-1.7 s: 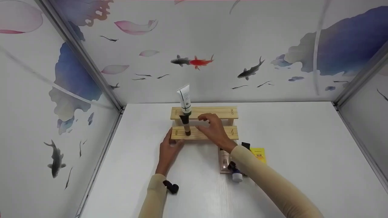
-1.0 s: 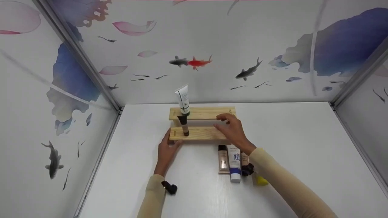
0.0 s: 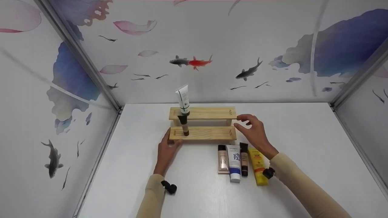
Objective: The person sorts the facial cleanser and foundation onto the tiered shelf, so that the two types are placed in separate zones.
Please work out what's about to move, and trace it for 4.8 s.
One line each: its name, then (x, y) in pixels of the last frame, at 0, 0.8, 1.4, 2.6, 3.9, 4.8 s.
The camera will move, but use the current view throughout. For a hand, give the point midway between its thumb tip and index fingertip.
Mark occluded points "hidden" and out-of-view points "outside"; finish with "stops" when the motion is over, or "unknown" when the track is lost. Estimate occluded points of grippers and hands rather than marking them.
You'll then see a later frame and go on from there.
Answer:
right hand: (238, 122) (252, 130) (261, 143) (261, 155) (261, 161) (263, 155)

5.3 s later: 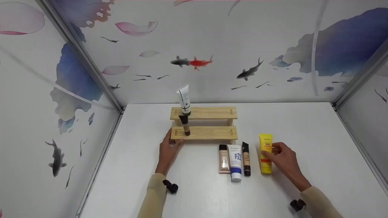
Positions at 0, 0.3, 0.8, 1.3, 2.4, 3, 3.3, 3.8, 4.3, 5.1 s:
yellow cleanser tube: (266, 154) (267, 151) (266, 147) (267, 140) (262, 127) (252, 123) (249, 120) (243, 116) (237, 114) (228, 110)
right hand: (268, 149) (270, 146) (269, 142) (270, 137) (265, 125) (255, 121) (252, 118) (246, 115) (239, 112) (230, 109)

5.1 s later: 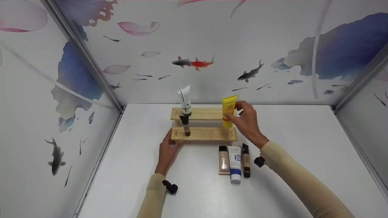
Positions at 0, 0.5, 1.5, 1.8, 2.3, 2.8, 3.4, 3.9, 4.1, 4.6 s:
yellow cleanser tube: (229, 111) (222, 108) (210, 103) (207, 102) stops
right hand: (231, 110) (224, 106) (213, 102) (210, 101) (208, 101) (208, 102) (217, 108) (224, 113) (225, 115) (229, 121)

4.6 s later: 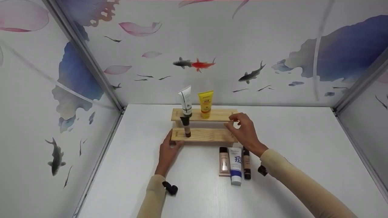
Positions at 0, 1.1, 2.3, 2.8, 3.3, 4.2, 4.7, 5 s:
black and beige foundation tube: (247, 162) (247, 162) (247, 162) (247, 162) (247, 163) (250, 161) (254, 157) (256, 154)
right hand: (229, 122) (240, 137) (248, 148) (248, 151) (249, 155) (250, 157) (253, 153) (255, 150)

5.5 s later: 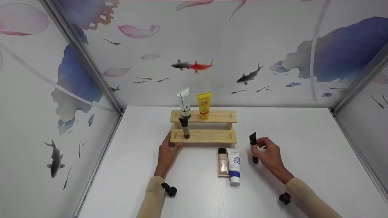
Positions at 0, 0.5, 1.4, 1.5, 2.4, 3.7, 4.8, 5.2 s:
black and beige foundation tube: (254, 148) (255, 142) (247, 134) (247, 134) (233, 132) (211, 129) (199, 127) (201, 127)
right hand: (256, 145) (258, 139) (251, 133) (249, 133) (236, 131) (214, 129) (202, 127) (205, 127)

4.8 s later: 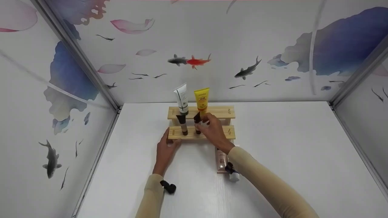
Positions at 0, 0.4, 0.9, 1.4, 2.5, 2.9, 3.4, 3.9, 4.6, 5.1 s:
white and blue cleanser tube: (233, 173) (233, 173) (233, 173) (233, 173) (233, 173) (233, 173) (235, 163) (242, 162) (252, 154) (257, 151)
right hand: (200, 123) (203, 124) (216, 125) (227, 131) (239, 154) (237, 156) (236, 159) (244, 162) (253, 153) (259, 148)

